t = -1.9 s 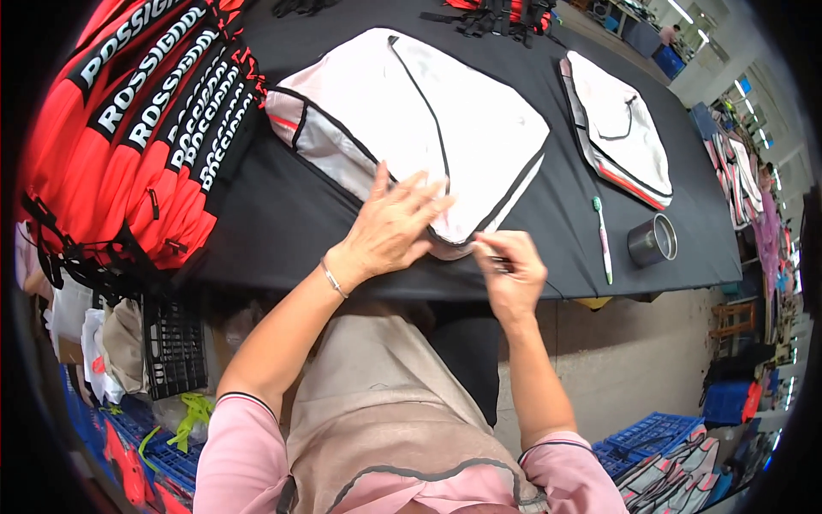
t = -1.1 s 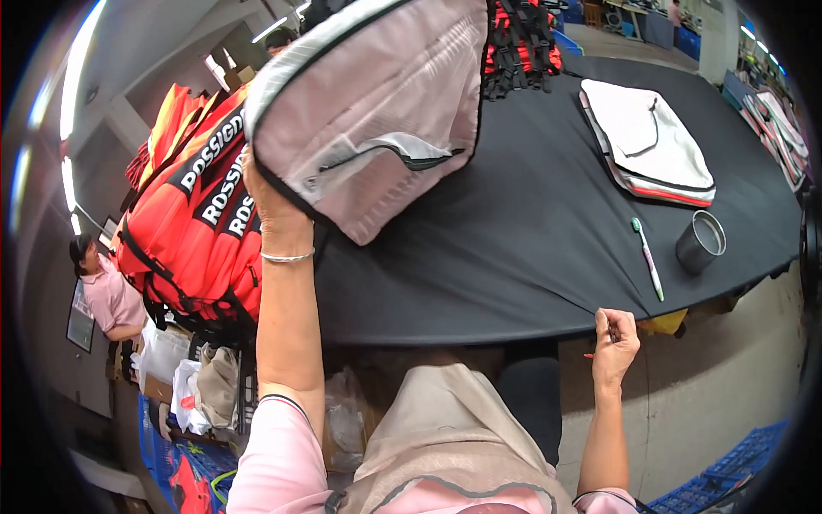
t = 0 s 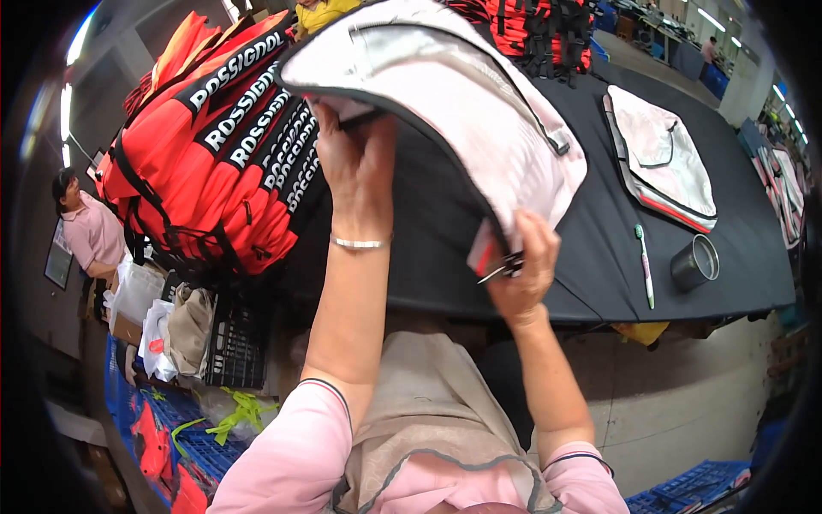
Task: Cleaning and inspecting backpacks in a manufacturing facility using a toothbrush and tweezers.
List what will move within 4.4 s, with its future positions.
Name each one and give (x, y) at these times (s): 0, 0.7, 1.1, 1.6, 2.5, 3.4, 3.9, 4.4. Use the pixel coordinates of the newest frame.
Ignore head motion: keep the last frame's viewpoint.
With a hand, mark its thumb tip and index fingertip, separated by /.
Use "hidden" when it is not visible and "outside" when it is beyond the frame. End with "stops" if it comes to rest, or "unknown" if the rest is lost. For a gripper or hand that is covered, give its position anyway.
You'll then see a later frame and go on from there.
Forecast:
pale pink inside-out backpack with black trim: (450, 116) (459, 207) (466, 198) (455, 190) (433, 206) (425, 216) (439, 241) (482, 216)
black thread snips with orange cord: (505, 267) (537, 304) (521, 273) (495, 227) (430, 144) (429, 158) (492, 176) (671, 185)
left hand: (307, 98)/(332, 67) (353, 277)/(363, 277) (389, 280)/(394, 270) (439, 252)/(466, 255) (436, 252)/(436, 242) (408, 250)/(422, 289) (389, 267)/(387, 269) (367, 222)/(381, 226)
right hand: (492, 242)/(519, 214) (525, 260)/(525, 265) (441, 283)/(435, 276) (467, 241)/(479, 235) (410, 170)/(428, 164) (414, 173)/(427, 163) (455, 207)/(467, 208) (627, 177)/(631, 185)

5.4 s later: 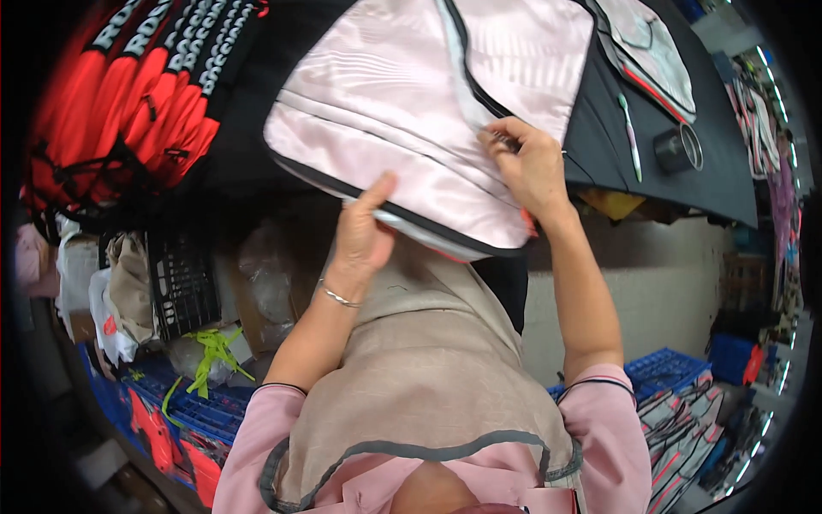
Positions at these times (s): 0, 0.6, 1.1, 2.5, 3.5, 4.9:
pale pink inside-out backpack with black trim: (430, 116) (436, 129) (438, 130) (434, 137) (435, 129) (441, 136)
black thread snips with orange cord: (503, 140) (508, 164) (563, 218) (542, 200) (472, 186) (482, 190)
left hand: (389, 173)/(389, 157) (471, 225)/(475, 218) (462, 214)/(481, 203) (411, 197)/(413, 178) (417, 197)/(435, 183) (426, 205)/(443, 189)
right hand: (492, 144)/(488, 136) (487, 164)/(491, 152) (543, 222)/(558, 199) (538, 206)/(540, 194) (473, 198)/(485, 180) (478, 203)/(494, 186)

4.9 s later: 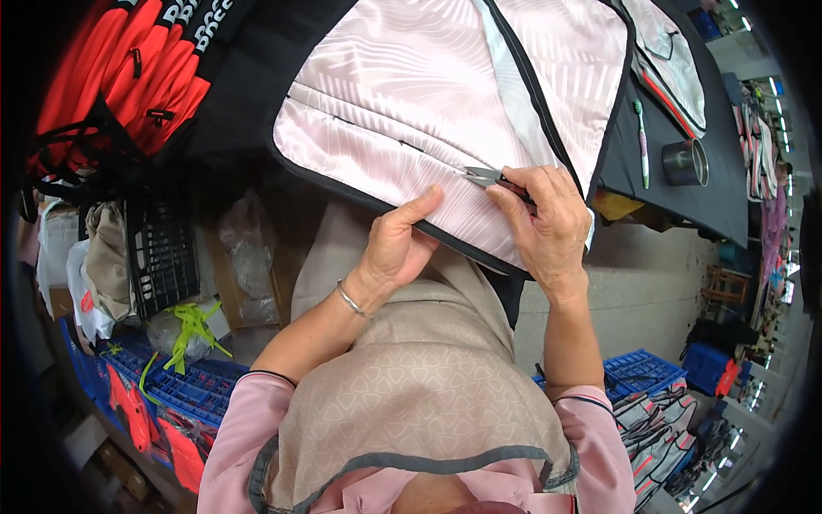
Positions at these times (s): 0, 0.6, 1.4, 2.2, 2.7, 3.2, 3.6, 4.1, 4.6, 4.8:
black thread snips with orange cord: (497, 180) (506, 178) (505, 183) (503, 181) (500, 175) (510, 157) (448, 153) stops
left hand: (433, 188)/(451, 173) (427, 186)/(454, 174) (424, 183)/(454, 172) (426, 183)/(457, 172) (425, 184)/(452, 172) (370, 158)/(408, 146) (387, 170)/(419, 151) (386, 169)/(426, 155) (387, 168)/(432, 155) (388, 167)/(435, 155)
right hand: (491, 193)/(510, 177) (500, 189)/(521, 175) (499, 195)/(518, 181) (496, 190)/(515, 179) (499, 179)/(514, 172) (499, 166)/(508, 155) (444, 167)/(464, 150) (451, 159)/(464, 140) stops

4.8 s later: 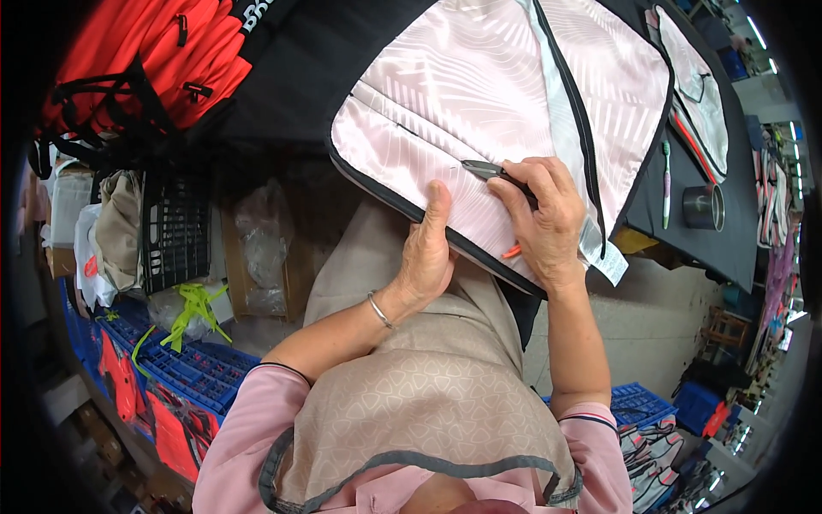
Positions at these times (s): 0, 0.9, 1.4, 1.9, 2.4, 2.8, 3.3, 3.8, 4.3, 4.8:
pale pink inside-out backpack with black trim: (506, 128) (506, 128) (507, 132) (514, 134) (522, 138) (524, 140) (522, 132) (534, 129) stops
black thread snips with orange cord: (496, 172) (494, 171) (531, 160) (517, 172) (508, 190) (511, 193) (527, 187) (484, 170) (473, 163) (473, 164)
left hand: (432, 181)/(474, 174) (434, 182)/(471, 175) (397, 198)/(419, 195) (444, 184)/(429, 145) (454, 192)/(450, 158) (455, 195)/(449, 160) (429, 185)/(419, 165) (415, 158)/(430, 141) (417, 161)/(438, 148) (419, 164)/(435, 148)
right hand: (497, 184)/(511, 167) (488, 182)/(505, 169) (530, 161)/(529, 159) (511, 175)/(518, 168) (502, 204)/(522, 190) (505, 202)/(525, 192) (524, 194)/(528, 184) (480, 182)/(500, 167) (474, 172)/(492, 160) (472, 173)/(491, 166)

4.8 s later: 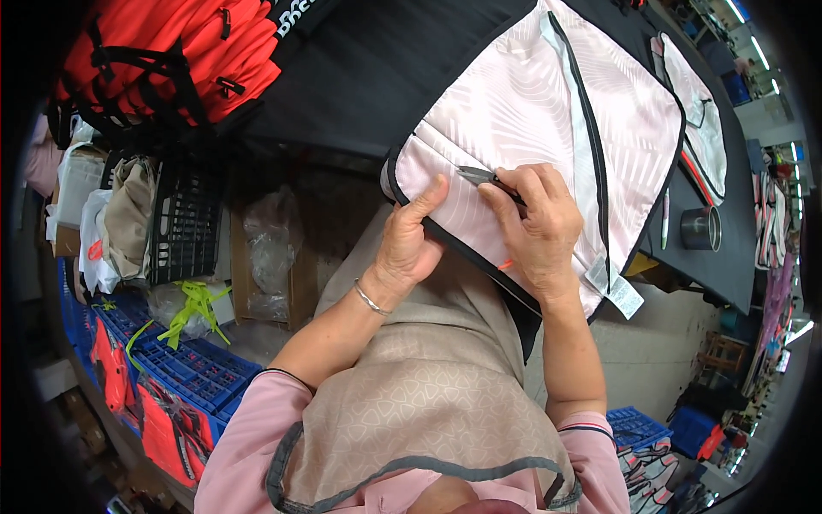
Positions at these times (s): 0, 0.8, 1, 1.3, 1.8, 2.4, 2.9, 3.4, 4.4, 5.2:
pale pink inside-out backpack with black trim: (542, 152) (528, 163) (525, 169) (534, 159) (519, 161) (522, 155) (519, 156) (520, 171) (494, 90) (509, 102)
black thread snips with orange cord: (489, 180) (565, 195) (601, 216) (528, 164) (561, 166) (502, 186) (512, 184) (580, 205) (644, 153) (660, 165)
left hand: (438, 178)/(452, 164) (479, 217)/(482, 204) (472, 207)/(480, 197) (464, 205)/(480, 198) (455, 186)/(472, 179) (450, 187)/(472, 181) (450, 185)/(471, 179) (498, 248)/(497, 227) (410, 128)/(400, 112) (378, 165)/(406, 162)
right hand: (488, 188)/(505, 182) (564, 192)/(556, 187) (586, 212)/(591, 204) (510, 173)/(543, 153) (531, 169)/(554, 155) (499, 197)/(517, 185) (509, 193)/(525, 186) (560, 204)/(573, 195) (640, 154)/(652, 146) (597, 147)/(598, 134)

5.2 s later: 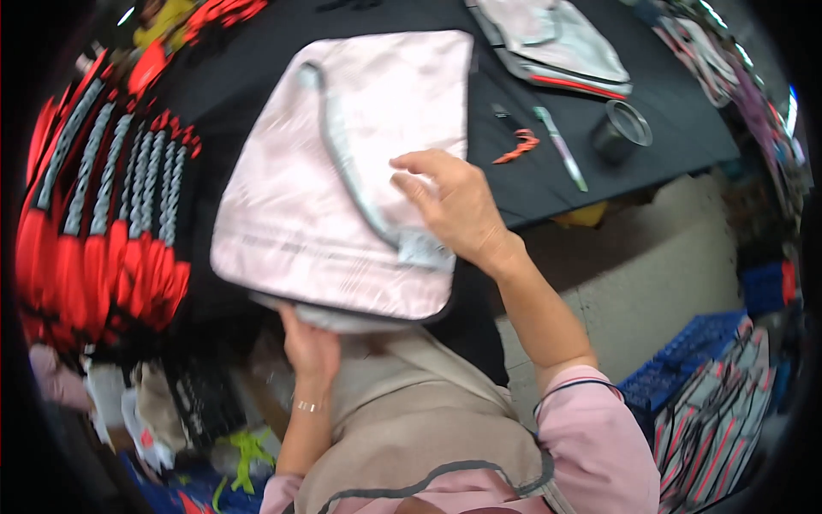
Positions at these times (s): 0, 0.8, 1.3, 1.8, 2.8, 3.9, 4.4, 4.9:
pale pink inside-out backpack with black trim: (349, 177) (374, 163) (368, 170) (384, 180) (386, 211) (373, 215) (380, 218) (383, 226)
green and white toothbrush: (560, 146) (656, 120) (648, 145) (668, 162) (329, 95) (329, 148) (362, 157) (410, 226)
left hand: (279, 301)/(305, 280) (308, 240)/(317, 246) (299, 119)/(312, 109) (340, 140)/(337, 132) (300, 146)/(281, 128) (291, 177)/(294, 155) (290, 180)/(292, 159) (276, 192)/(269, 169)
right hand: (408, 179)/(407, 163) (660, 148)/(665, 146) (663, 148)/(664, 151) (675, 184)/(677, 180) (350, 109)/(350, 103) (350, 150)/(347, 146) (390, 165)/(384, 162) (437, 241)/(424, 224)

